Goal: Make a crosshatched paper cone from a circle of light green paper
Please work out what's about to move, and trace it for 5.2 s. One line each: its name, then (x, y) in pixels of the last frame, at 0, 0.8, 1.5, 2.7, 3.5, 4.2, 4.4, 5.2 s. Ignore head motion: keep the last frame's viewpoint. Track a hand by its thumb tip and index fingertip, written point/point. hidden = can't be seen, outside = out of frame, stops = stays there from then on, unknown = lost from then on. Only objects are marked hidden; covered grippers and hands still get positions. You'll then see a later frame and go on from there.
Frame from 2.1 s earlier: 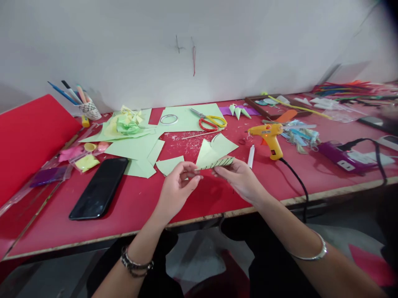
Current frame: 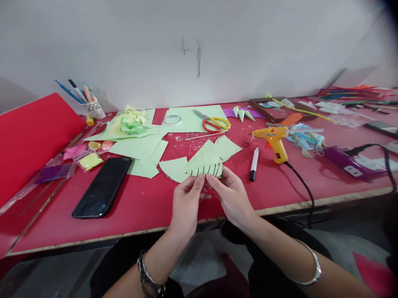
light green paper cone with black lines: (205, 164) (207, 176) (203, 179) (204, 198) (204, 202) (204, 178) (204, 174) (201, 181)
left hand: (205, 175)/(208, 180) (200, 177)/(201, 188) (196, 175)/(200, 183) (205, 181)/(204, 197) (206, 182)/(208, 193) (183, 168)/(184, 176) (188, 172)/(186, 186) (189, 174)/(186, 187)
right hand: (208, 176)/(209, 173) (222, 170)/(214, 162) (234, 167)/(208, 172) (207, 186)/(206, 177) (209, 183)/(204, 177) (220, 168)/(217, 164) (220, 169)/(219, 164) (213, 190)/(208, 176)

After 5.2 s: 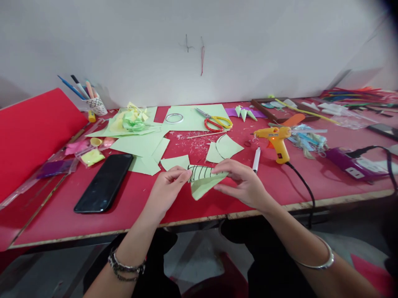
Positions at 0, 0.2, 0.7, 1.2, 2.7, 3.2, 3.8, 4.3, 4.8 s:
light green paper cone with black lines: (203, 179) (204, 179) (199, 171) (197, 168) (205, 163) (208, 170) (212, 174) (213, 178) (218, 186)
left hand: (191, 171)/(188, 184) (191, 171)/(187, 184) (186, 168)/(183, 180) (181, 167)/(179, 177) (190, 163)/(192, 167) (191, 163)/(191, 172) (203, 168)/(204, 179) (205, 172)/(204, 186) (207, 181)/(211, 186)
right hand: (215, 188)/(210, 174) (224, 184)/(228, 141) (233, 158)/(232, 154) (228, 163)/(228, 163) (218, 176)/(209, 176) (219, 179)/(217, 180) (216, 178)/(217, 182) (223, 174)/(216, 166) (223, 177)/(222, 182)

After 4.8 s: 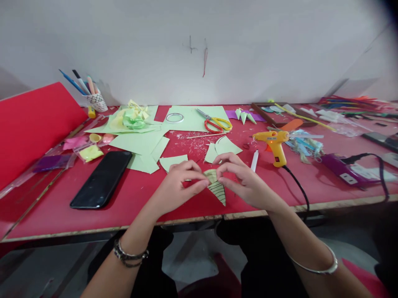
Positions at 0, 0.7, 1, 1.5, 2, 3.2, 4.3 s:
light green paper cone with black lines: (216, 186) (227, 187) (224, 198) (220, 198) (216, 194) (214, 171) (215, 176)
left hand: (205, 181)/(209, 186) (203, 183)/(208, 185) (201, 179)/(203, 189) (209, 177)/(204, 185) (209, 174)/(203, 183) (224, 186)/(216, 162) (213, 187)/(217, 167)
right hand: (221, 178)/(220, 183) (237, 163)/(233, 166) (230, 171)/(226, 177) (216, 177)/(221, 183) (214, 175)/(215, 179) (224, 162)/(225, 168) (221, 169)/(215, 171)

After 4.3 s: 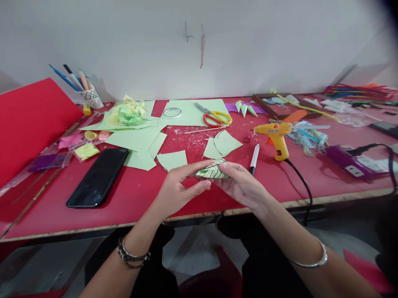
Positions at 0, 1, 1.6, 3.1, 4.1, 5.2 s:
light green paper cone with black lines: (213, 171) (209, 171) (209, 175) (216, 189) (215, 192) (219, 189)
left hand: (210, 184)/(214, 162) (202, 170)/(207, 158) (201, 167)/(210, 162) (209, 174)/(214, 168) (209, 176)/(212, 171) (204, 168)/(209, 170)
right hand: (219, 164)/(212, 166) (218, 167)/(216, 167) (219, 169)/(217, 174) (209, 174)/(209, 180) (208, 179)/(210, 182) (212, 175)/(204, 181)

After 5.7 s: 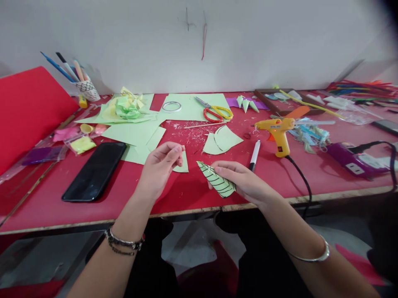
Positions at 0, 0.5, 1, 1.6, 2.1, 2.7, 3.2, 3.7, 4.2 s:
light green paper cone with black lines: (218, 180) (218, 176) (217, 175) (216, 176) (216, 183) (207, 196) (204, 195) (203, 174) (200, 172)
left hand: (181, 147)/(182, 152) (178, 143)/(173, 160) (194, 156)/(183, 161) (194, 155)/(199, 152) (201, 161)/(205, 162) (207, 166)/(211, 166) (209, 162)/(216, 162) (210, 174)/(212, 159) (207, 168)/(207, 155)
right hand: (213, 168)/(209, 175) (214, 164)/(210, 170) (213, 165)/(209, 170) (212, 165)/(208, 171) (210, 168)/(204, 171) (204, 173)/(204, 180) (205, 173)/(210, 179) (213, 163)/(208, 158) (218, 160)/(214, 158)

